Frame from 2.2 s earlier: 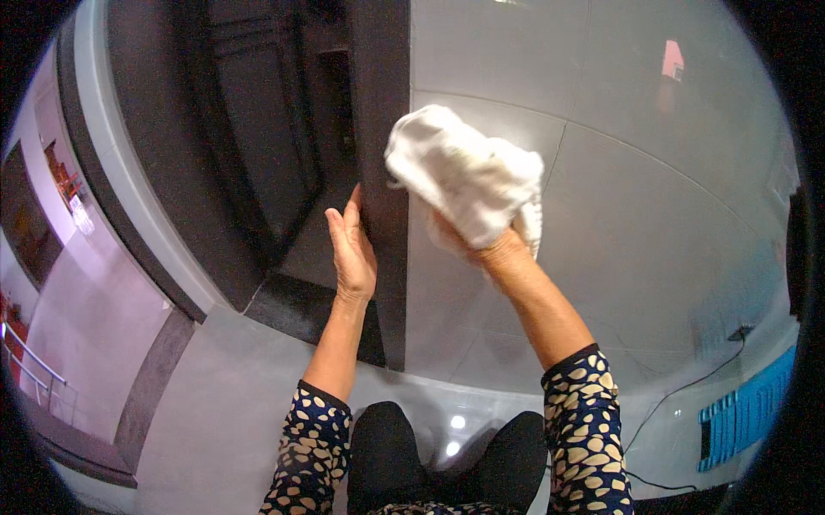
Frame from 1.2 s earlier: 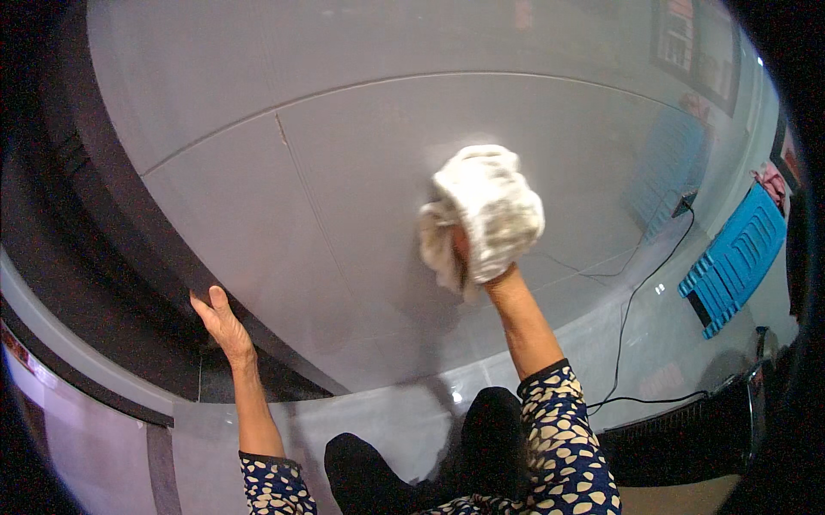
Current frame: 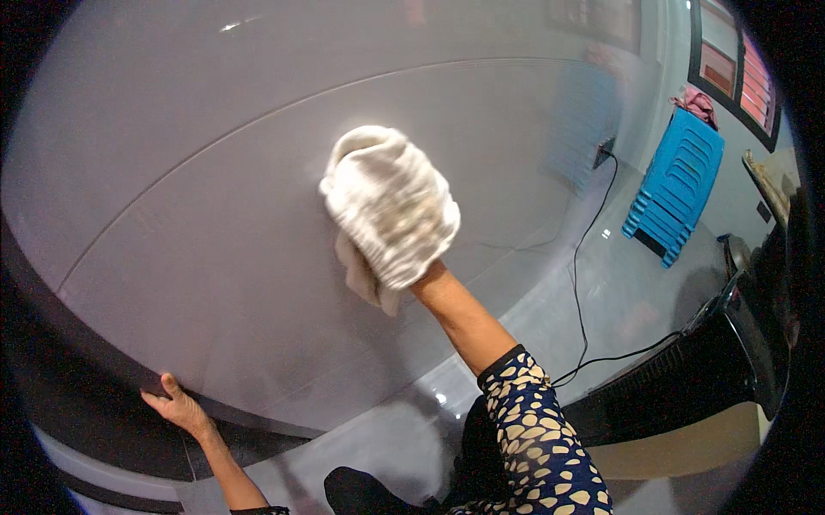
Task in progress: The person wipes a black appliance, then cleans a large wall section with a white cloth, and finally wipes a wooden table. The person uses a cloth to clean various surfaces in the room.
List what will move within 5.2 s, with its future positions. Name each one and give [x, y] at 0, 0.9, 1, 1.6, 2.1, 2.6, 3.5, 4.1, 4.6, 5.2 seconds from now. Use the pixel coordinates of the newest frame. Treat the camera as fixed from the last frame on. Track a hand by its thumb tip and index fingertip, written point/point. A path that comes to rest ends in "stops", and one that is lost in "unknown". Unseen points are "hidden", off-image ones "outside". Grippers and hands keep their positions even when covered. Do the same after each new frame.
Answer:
white cleaning cloth: [388, 210] [489, 223] [486, 208] [332, 250] [464, 199] [480, 211] [434, 144] [407, 248] [472, 237] [334, 343]
left hand: [164, 371]/[142, 383] [96, 400]/[99, 400] [97, 396]/[100, 388] [152, 359]/[150, 352] [132, 393]/[132, 384] [124, 369]/[133, 363] [149, 381]/[142, 385] [148, 371]/[147, 370] [153, 365]/[148, 370] [224, 377]/[208, 378]
right hand: [349, 234]/[360, 183] [496, 197]/[517, 196] [476, 193]/[498, 184] [315, 273]/[306, 228] [418, 204]/[427, 186] [466, 204]/[489, 193] [389, 185]/[405, 151] [381, 261]/[387, 232] [464, 230]/[485, 217] [331, 359]/[327, 334]

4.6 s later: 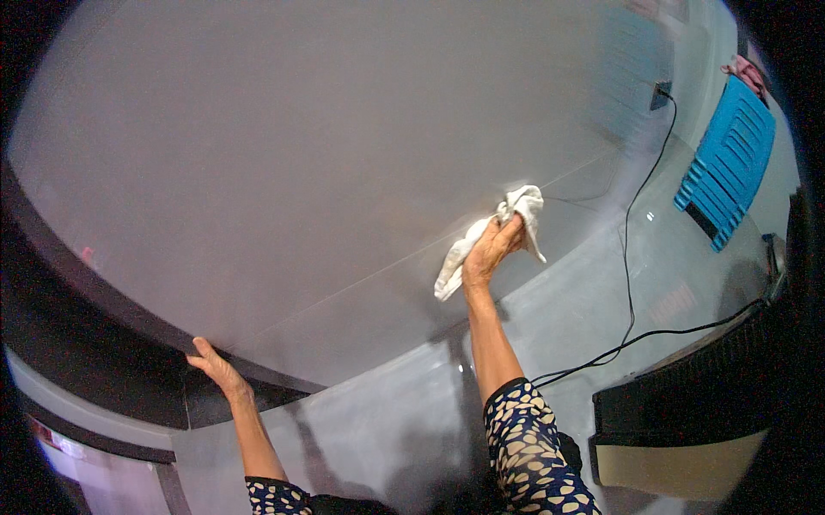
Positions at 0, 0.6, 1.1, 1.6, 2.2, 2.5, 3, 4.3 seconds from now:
white cleaning cloth: [498, 227] [363, 317] [435, 197] [373, 332] [305, 307] [369, 344] [396, 282] [425, 251]
left hand: [197, 338]/[192, 340] [260, 346]/[246, 345] [246, 342]/[232, 343] [256, 336]/[241, 337] [242, 348]/[246, 331] [255, 335]/[244, 331] [241, 334]/[234, 335] [223, 333]/[221, 329]
right hand: [490, 220]/[513, 207] [359, 332]/[357, 308] [393, 236]/[394, 209] [378, 344]/[362, 330] [317, 337]/[299, 311] [376, 362]/[356, 354] [383, 303]/[384, 277] [414, 272]/[419, 245]

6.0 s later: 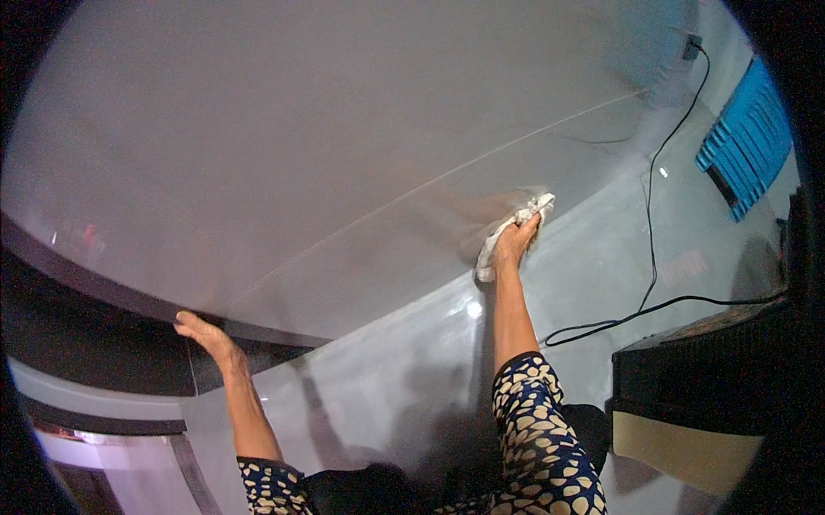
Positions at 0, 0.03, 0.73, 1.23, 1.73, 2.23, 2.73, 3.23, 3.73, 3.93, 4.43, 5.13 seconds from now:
white cleaning cloth: [512, 227] [510, 229] [394, 239] [517, 202] [453, 263] [354, 280] [487, 239] [391, 278] [370, 308] [408, 298] [308, 275] [298, 281]
left hand: [178, 312]/[177, 314] [180, 311]/[178, 313] [227, 278]/[209, 285] [212, 295]/[198, 301] [229, 289]/[207, 288] [247, 291]/[220, 294] [230, 288]/[211, 295] [235, 294]/[225, 290] [237, 297]/[250, 281] [239, 299]/[251, 284] [246, 302]/[263, 289] [257, 329]/[274, 321]
right hand: [516, 223]/[535, 210] [514, 224]/[532, 211] [367, 271]/[360, 247] [485, 215]/[508, 200] [459, 246]/[482, 239] [336, 305]/[330, 275] [495, 228]/[497, 222] [385, 282]/[407, 258] [365, 327]/[350, 315] [399, 327]/[384, 316] [311, 294]/[289, 285] [313, 305]/[291, 307]

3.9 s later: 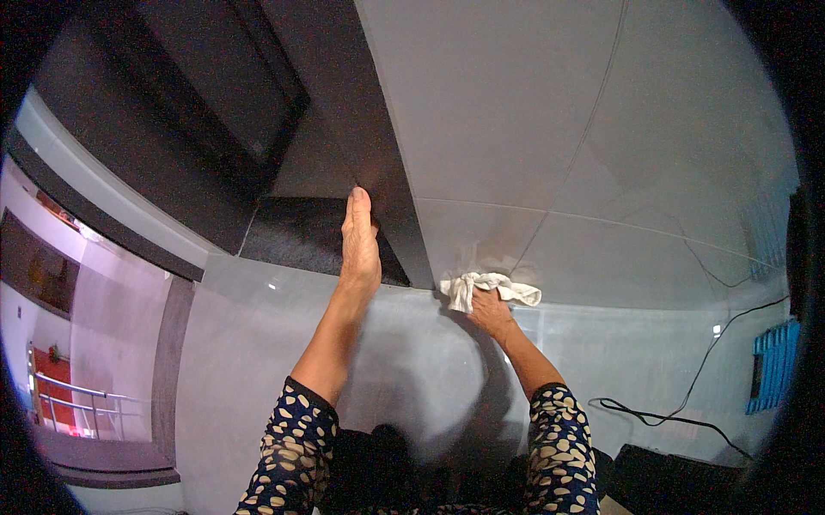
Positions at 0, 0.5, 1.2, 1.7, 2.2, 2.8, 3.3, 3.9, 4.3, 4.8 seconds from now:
white cleaning cloth: [486, 287] [441, 213] [418, 212] [335, 11] [463, 168] [313, 304] [83, 309] hidden hidden [70, 114]
left hand: [352, 192]/[363, 184] [352, 199]/[368, 196] [341, 231]/[358, 232] [392, 367]/[401, 360] [446, 400]/[434, 392] [330, 414]/[338, 403] [86, 331]/[105, 309] [13, 228]/[30, 210] unknown
right hand: [461, 308]/[454, 289] [429, 233]/[416, 211] [419, 243]/[394, 232] [335, 73]/[299, 51] [490, 205]/[450, 204] [291, 255]/[280, 244] [78, 326]/[68, 292] unknown

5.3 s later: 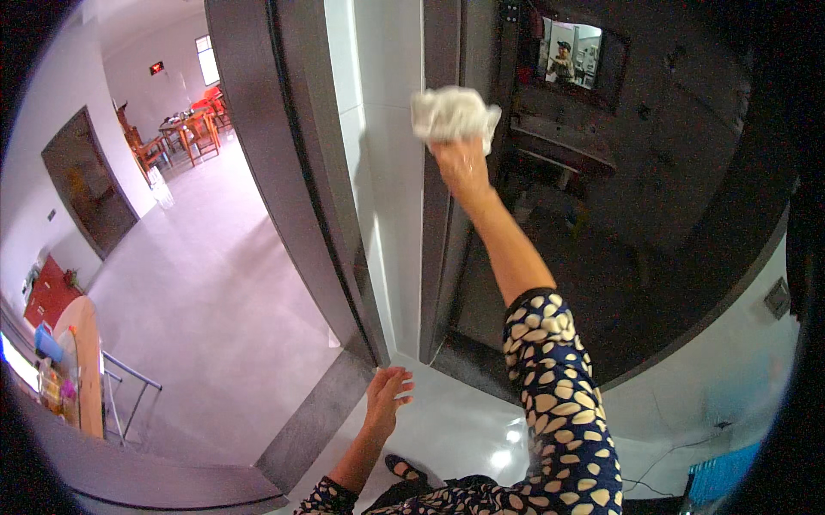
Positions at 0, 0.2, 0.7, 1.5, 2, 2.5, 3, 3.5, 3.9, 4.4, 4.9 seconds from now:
white cleaning cloth: [454, 117] [461, 227] [607, 342] [589, 399] [514, 404] [267, 257] [316, 182] [315, 201] [304, 248] [280, 188] [310, 165]
left hand: [397, 373]/[400, 371] [403, 392]/[404, 388] [557, 387]/[560, 385] [586, 383]/[587, 379] [501, 400]/[511, 391] [279, 264]/[282, 253] [338, 203]/[328, 178] [320, 231]/[324, 208] [304, 266]/[310, 257] [270, 202]/[278, 196] [301, 173]/[324, 151]
right hand: [441, 142]/[432, 126] [452, 245]/[450, 236] [585, 362]/[586, 338] [766, 319]/[782, 299] [563, 387]/[574, 354] [373, 324]/[373, 296] [315, 229]/[317, 209] [267, 201]/[271, 183] [268, 196]/[269, 179] [240, 182]/[242, 161] [254, 167]/[259, 151]

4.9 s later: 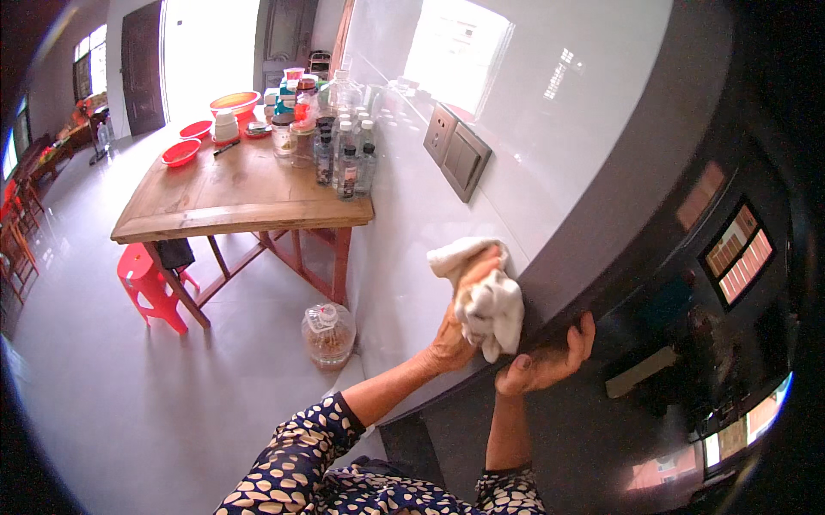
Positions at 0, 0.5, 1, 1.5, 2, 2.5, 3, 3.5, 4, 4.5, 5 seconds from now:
white cleaning cloth: [482, 294] [438, 237] [453, 262] [532, 205] [569, 149] [579, 89] [485, 53] [521, 108] [436, 61] [427, 138] [422, 152]
left hand: [500, 312]/[486, 265] [445, 247]/[430, 219] [445, 208]/[464, 233] [547, 261]/[561, 199] [581, 192]/[599, 170] [618, 138]/[622, 100] [517, 68]/[507, 46] [520, 142]/[539, 124] [457, 75]/[456, 66] [439, 153]/[442, 139] [436, 166]/[433, 144]
right hand: [529, 356]/[576, 325] [533, 347]/[573, 329] [536, 343]/[579, 337] [528, 346]/[579, 343] [531, 346]/[580, 344] [527, 348]/[573, 339] [533, 357]/[581, 362] [507, 339]/[546, 342] [513, 348]/[551, 344] [518, 337]/[552, 336] [490, 287]/[537, 304]

